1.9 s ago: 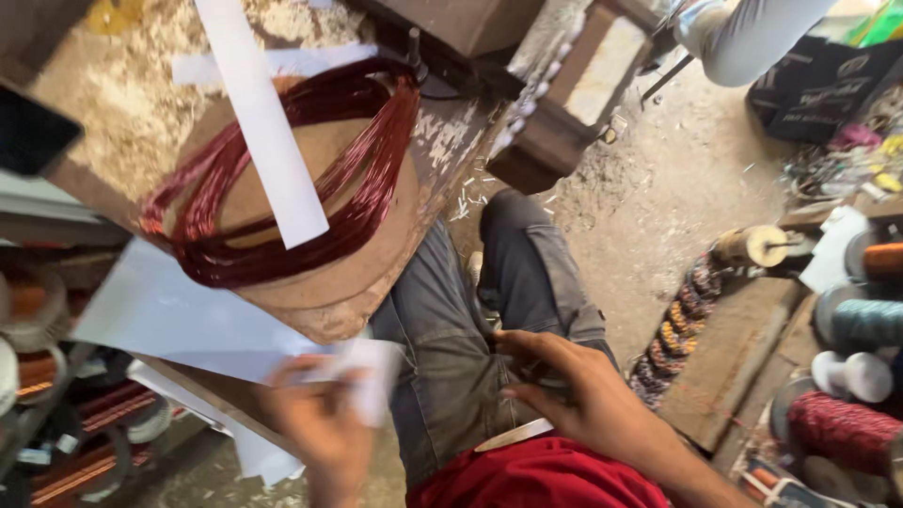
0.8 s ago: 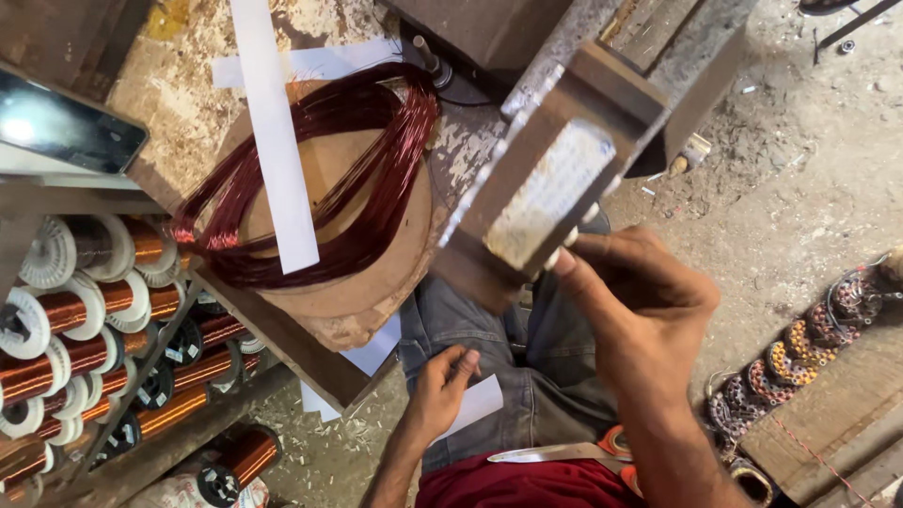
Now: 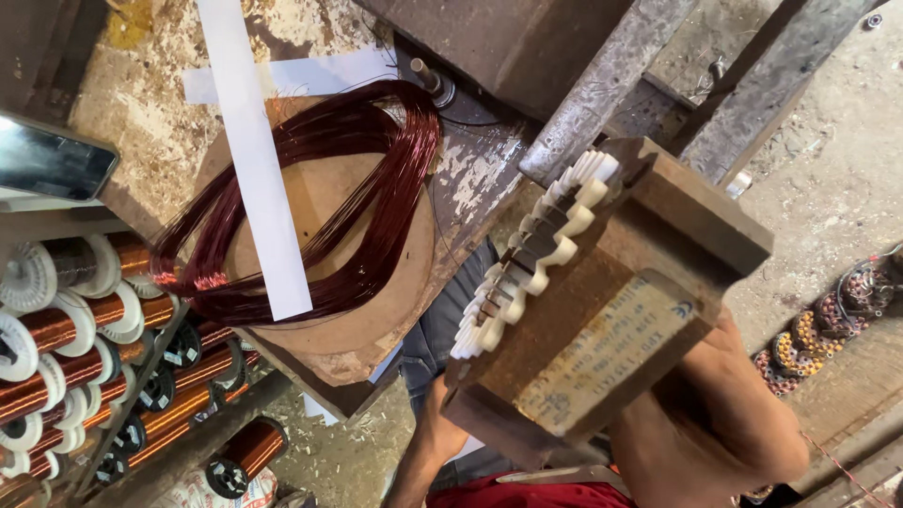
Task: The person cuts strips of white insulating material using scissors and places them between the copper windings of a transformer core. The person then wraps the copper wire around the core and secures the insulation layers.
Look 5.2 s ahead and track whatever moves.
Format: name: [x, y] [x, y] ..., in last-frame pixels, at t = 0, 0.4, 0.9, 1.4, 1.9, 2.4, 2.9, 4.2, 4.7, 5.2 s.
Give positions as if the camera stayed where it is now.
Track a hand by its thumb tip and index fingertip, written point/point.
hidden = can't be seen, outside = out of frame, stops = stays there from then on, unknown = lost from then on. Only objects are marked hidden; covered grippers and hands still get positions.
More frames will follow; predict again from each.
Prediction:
white insulation strip: [467, 446] [463, 446] [458, 461] [346, 478] [287, 442] [280, 449] [271, 408] [297, 410] [303, 397] [304, 400]
orange-handled scissors: [576, 471] [576, 471] [576, 471] [576, 471] [576, 471] [626, 482] [640, 472] [489, 379] [471, 374] [473, 367]
left hand: [483, 391]/[487, 375] [485, 386]/[493, 367] [446, 410]/[440, 400] outside [339, 412]/[326, 390] [356, 413]/[362, 374] [319, 356]/[307, 313] [343, 361]/[332, 325] [345, 351]/[329, 324] [348, 352]/[333, 324]
right hand: [597, 340]/[638, 314] [648, 357]/[741, 330] [476, 439]/[471, 392] outside outside/[581, 485] outside/[655, 486] [677, 501]/[656, 454] [463, 479]/[471, 403] [440, 447]/[465, 404] [449, 440]/[477, 403]

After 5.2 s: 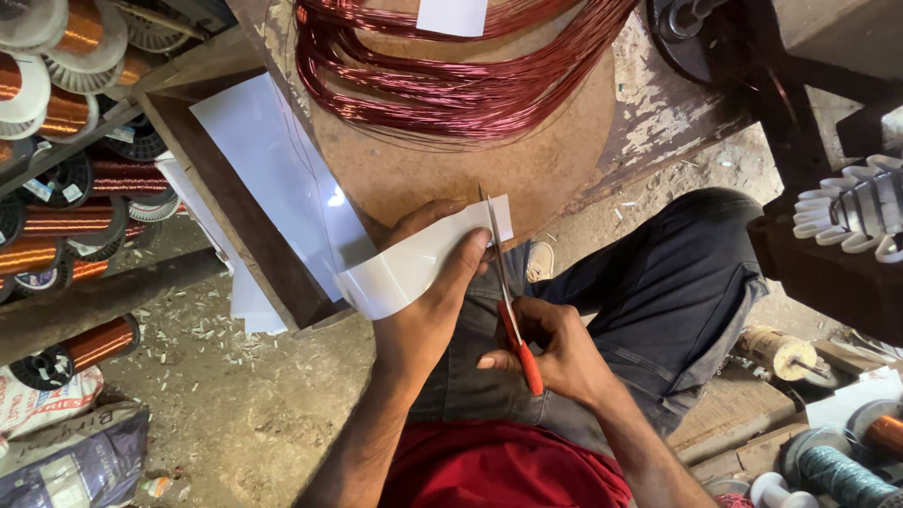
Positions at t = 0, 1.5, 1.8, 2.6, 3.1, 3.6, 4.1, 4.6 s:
white insulation strip: [398, 275] [379, 290] [382, 289] [321, 357] [325, 355] [314, 358] [322, 351] [339, 338]
orange-handled scissors: [508, 308] [516, 301] [519, 295] stops
left hand: [479, 241]/[458, 206] [464, 243]/[451, 207] [474, 243]/[452, 211] [466, 245]/[458, 214] [465, 247]/[455, 213] [462, 243]/[450, 213] stops

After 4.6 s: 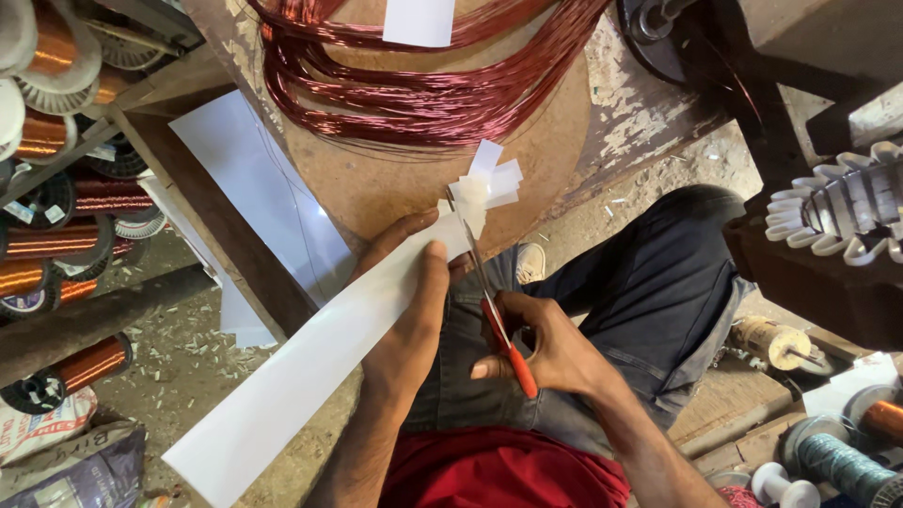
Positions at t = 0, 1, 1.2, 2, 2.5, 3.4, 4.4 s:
white insulation strip: [322, 356] [359, 317] [364, 313] [393, 288] [405, 280] [422, 263] [438, 245]

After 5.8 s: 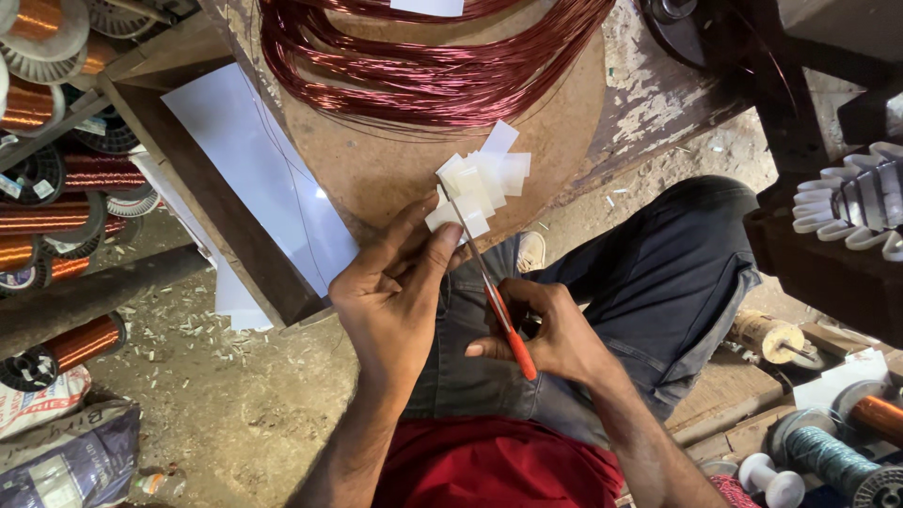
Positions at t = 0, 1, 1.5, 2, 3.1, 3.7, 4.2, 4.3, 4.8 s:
white insulation strip: [447, 219] [567, 280] [570, 292] [430, 187] [419, 196] stops
orange-handled scissors: [492, 289] [562, 365] [572, 352] [592, 419] [572, 430] stops
thin copper wire coil: hidden hidden hidden hidden outside [433, 294] outside outside [738, 352]
left hand: [449, 237]/[430, 197] [572, 304]/[566, 263] [579, 319]/[576, 279] [418, 170]/[391, 119] outside unknown
right hand: [472, 356]/[505, 326] [529, 419]/[546, 370] [539, 400]/[565, 390] [643, 445]/[645, 408] outside outside outside outside [683, 417]/[724, 417]

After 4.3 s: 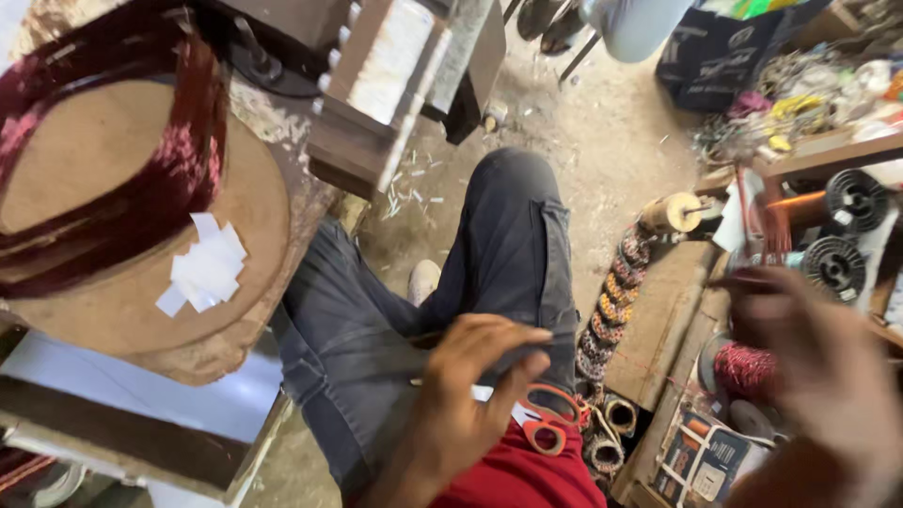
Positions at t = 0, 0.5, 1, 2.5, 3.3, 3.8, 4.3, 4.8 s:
thin copper wire coil: [762, 233] [532, 246] [536, 260] [502, 288] [455, 125] [446, 120] [426, 130] [350, 115]
left hand: [543, 362]/[538, 334] [459, 299]/[480, 310] [434, 297]/[448, 320] [395, 329]/[423, 353] [292, 115]/[273, 92] [288, 102]/[286, 83] [308, 110]/[312, 83] [287, 67]/[314, 57]
right hand: [711, 332]/[708, 303] [536, 321]/[553, 299] [582, 313]/[577, 305] [455, 353]/[453, 298] [418, 184]/[473, 111] [420, 184]/[424, 156] [453, 140]/[460, 125] [441, 155]/[446, 129]

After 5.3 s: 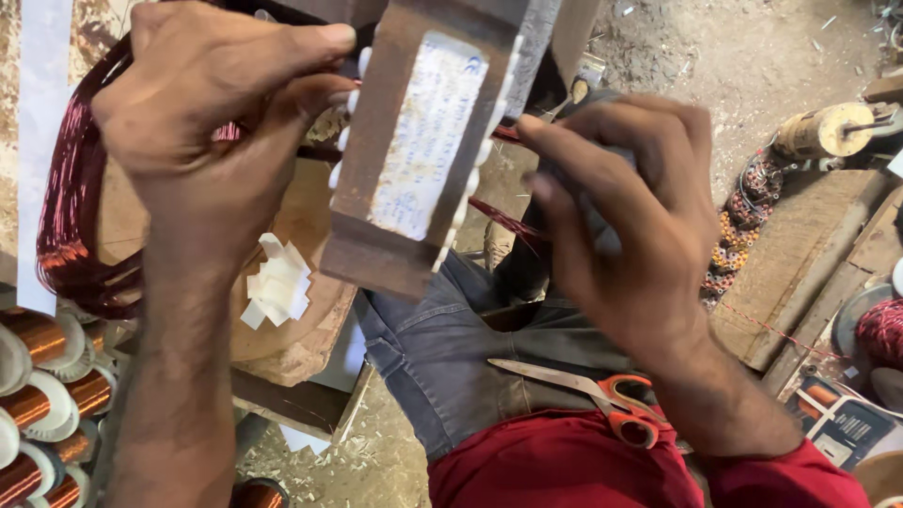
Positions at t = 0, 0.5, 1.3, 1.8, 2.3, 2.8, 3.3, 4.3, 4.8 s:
thin copper wire coil: [487, 162] [539, 188] [562, 192] [542, 190] [554, 199] stops
small white insulation piece: hidden hidden hidden hidden hidden [301, 302] [364, 316] [445, 383] [550, 170]
left hand: [333, 85]/[339, 50] [334, 69]/[307, 50] [368, 120]/[349, 125] [367, 141]/[359, 122] [274, 198]/[275, 165] [266, 309]/[240, 273] [356, 360]/[314, 321] [439, 381]/[421, 367] [344, 272]/[282, 190]
right hand: [544, 182]/[543, 144] [577, 297]/[588, 279] [667, 305]/[674, 293] [649, 282]/[640, 270] [684, 216]/[691, 173] [332, 299]/[287, 297] [395, 300]/[387, 278] [470, 379]/[454, 360] [569, 208]/[589, 175]

